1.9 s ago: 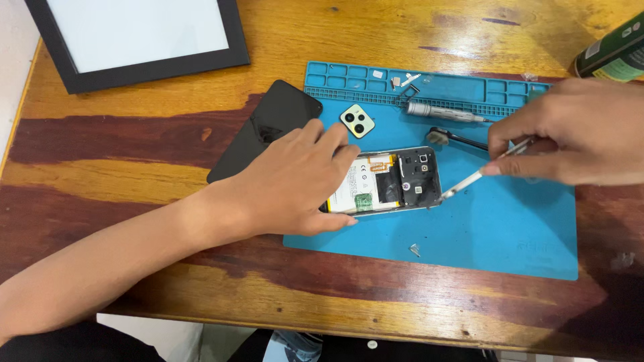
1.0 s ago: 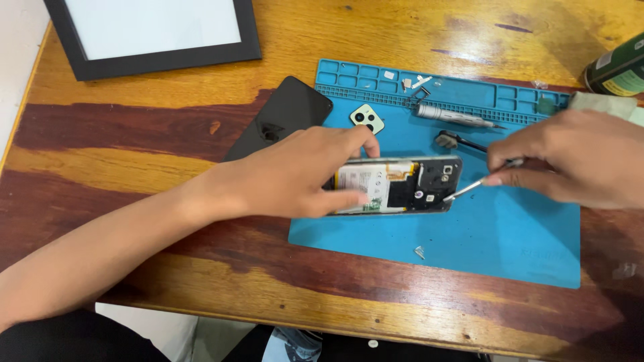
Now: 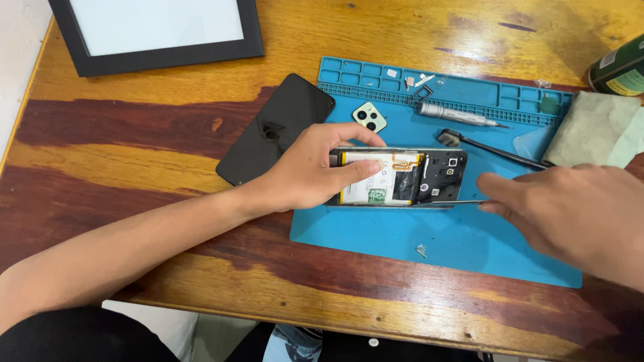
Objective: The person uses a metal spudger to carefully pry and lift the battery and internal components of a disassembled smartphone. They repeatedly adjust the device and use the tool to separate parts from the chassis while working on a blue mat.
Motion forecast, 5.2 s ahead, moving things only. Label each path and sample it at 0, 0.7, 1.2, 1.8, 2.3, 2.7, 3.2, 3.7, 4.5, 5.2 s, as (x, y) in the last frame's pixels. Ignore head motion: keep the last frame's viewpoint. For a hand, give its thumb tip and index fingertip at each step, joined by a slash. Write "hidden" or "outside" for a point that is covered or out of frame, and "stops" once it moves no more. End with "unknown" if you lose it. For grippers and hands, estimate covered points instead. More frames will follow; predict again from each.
metal spudger: (477, 202) (500, 188) (495, 194) (489, 204) (497, 205) (483, 205) (469, 204) (471, 199) (469, 199) (439, 208)
right hand: (485, 210)/(503, 198) (504, 196)/(514, 181) (498, 202)/(506, 188) (519, 205)/(498, 194) (511, 214)/(507, 204) (507, 212)/(497, 201) (494, 217)/(487, 202) (492, 210)/(482, 195) (493, 210)/(478, 197) (470, 226)/(454, 205)

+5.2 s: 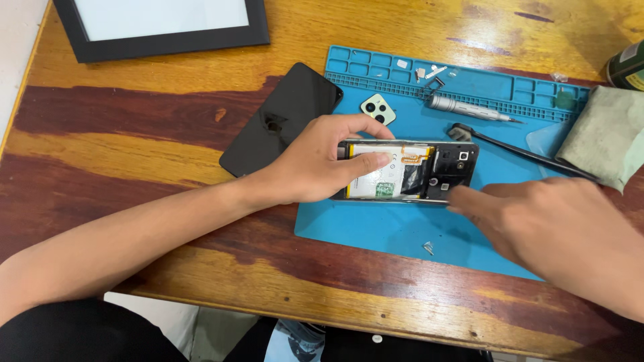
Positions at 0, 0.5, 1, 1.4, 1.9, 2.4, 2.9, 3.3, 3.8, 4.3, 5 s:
metal spudger: (445, 202) (430, 201) (422, 204) (420, 201) (420, 199) (425, 200) (417, 202) (423, 200) (423, 200) (416, 202) (419, 208)
right hand: (477, 220)/(460, 199) (454, 226)/(444, 204) (449, 225)/(434, 208) (440, 219)/(432, 202) (442, 218)/(436, 201) (434, 219)/(439, 202) (427, 219)/(433, 203) (431, 216)/(435, 200) (430, 216)/(438, 202) (421, 221)/(430, 210) (425, 224)/(444, 224)

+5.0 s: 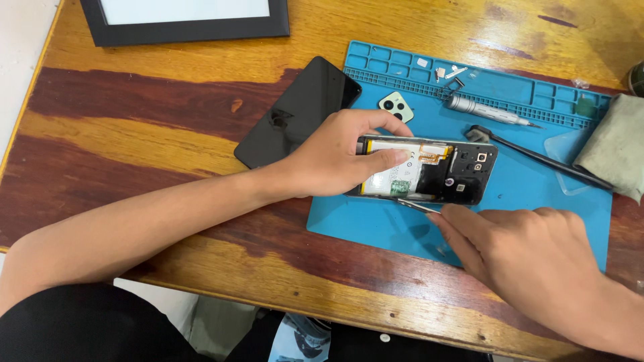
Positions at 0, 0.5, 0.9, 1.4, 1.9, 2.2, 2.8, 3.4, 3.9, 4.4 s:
opened smartphone with exposed battery: (422, 172) (419, 171) (417, 169) (413, 166) (409, 171) (410, 170) (414, 173) (405, 174) (417, 178) (419, 177)
metal spudger: (435, 211) (506, 199) (542, 196) (563, 190) (545, 190) (529, 161) (429, 203) (418, 225) (426, 221) (424, 220)
left hand: (403, 157)/(407, 144) (399, 159)/(403, 145) (402, 159)/(404, 145) (397, 155)/(400, 144) (394, 169)/(397, 151) (393, 173)/(398, 143) (390, 178)/(404, 137) (386, 210)/(395, 140) (389, 210)/(408, 131) (393, 209)/(410, 142)
right hand: (441, 228)/(459, 229) (498, 207)/(520, 204) (547, 204)/(570, 207) (551, 196)/(591, 182) (544, 205)/(530, 185) (524, 178)/(506, 168) (438, 224)/(434, 205) (422, 229)/(419, 228) (413, 234)/(423, 223) (408, 237)/(422, 220)

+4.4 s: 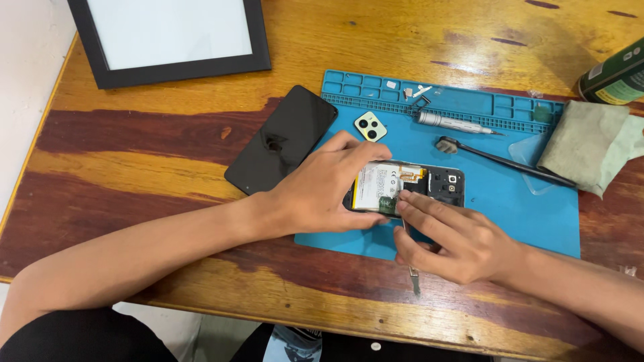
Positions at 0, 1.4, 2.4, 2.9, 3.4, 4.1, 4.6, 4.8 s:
opened smartphone with exposed battery: (399, 191) (395, 188) (383, 196) (410, 199) (414, 176) stops
metal spudger: (406, 231) (403, 214) (410, 240) (448, 212) (518, 136) (467, 118) (450, 124) (451, 123)
pale green camera lens cover: (370, 127) (370, 127) (370, 127) (358, 120) (354, 118) (353, 111) stops
left hand: (378, 223)/(387, 160) (386, 229)/(381, 160) (380, 192)/(359, 152) (382, 228)/(404, 150) (382, 204)/(389, 142) (382, 207)/(398, 194) (381, 205)/(396, 191) (382, 205)/(395, 190)
right hand: (393, 248)/(404, 231) (393, 225)/(398, 207) (373, 280)/(405, 182) (433, 248)/(428, 169) (507, 136)/(508, 155) (449, 144)/(434, 148) (432, 148)/(428, 163) (432, 149)/(427, 161)

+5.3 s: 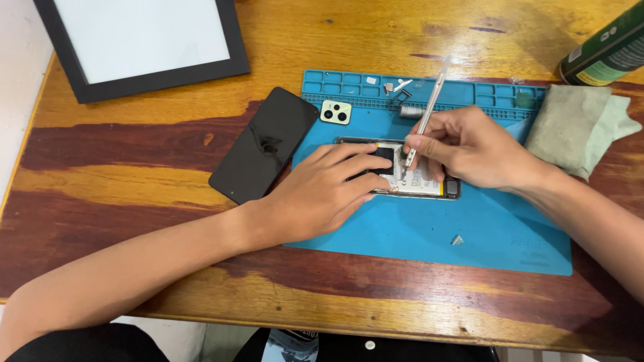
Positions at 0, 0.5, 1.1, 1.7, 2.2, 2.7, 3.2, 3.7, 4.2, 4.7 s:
metal spudger: (426, 119) (423, 116) (424, 114) (431, 108) (405, 169) (403, 173) (398, 173) (419, 162) (417, 178) (406, 184)
right hand: (410, 146)/(409, 160) (408, 141)/(406, 154) (408, 140)/(403, 151) (417, 127)/(408, 142) (412, 186)/(402, 171) (409, 189)/(416, 183) (409, 189)/(420, 180) (417, 183)/(410, 167) (410, 190)/(395, 178) (420, 193)/(415, 181)

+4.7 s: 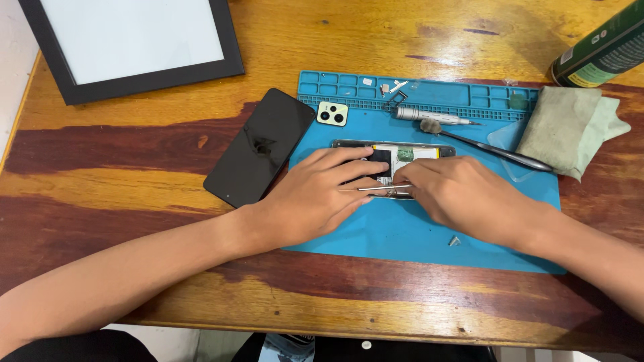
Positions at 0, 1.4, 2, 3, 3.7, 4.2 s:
metal spudger: (401, 187) (431, 181) (478, 166) (490, 140) (477, 121) (487, 107)
right hand: (415, 196)/(410, 184) (440, 194)/(413, 186) (482, 188)/(489, 186) (500, 151)/(477, 150) (487, 153)/(490, 118) (503, 133)/(488, 115)

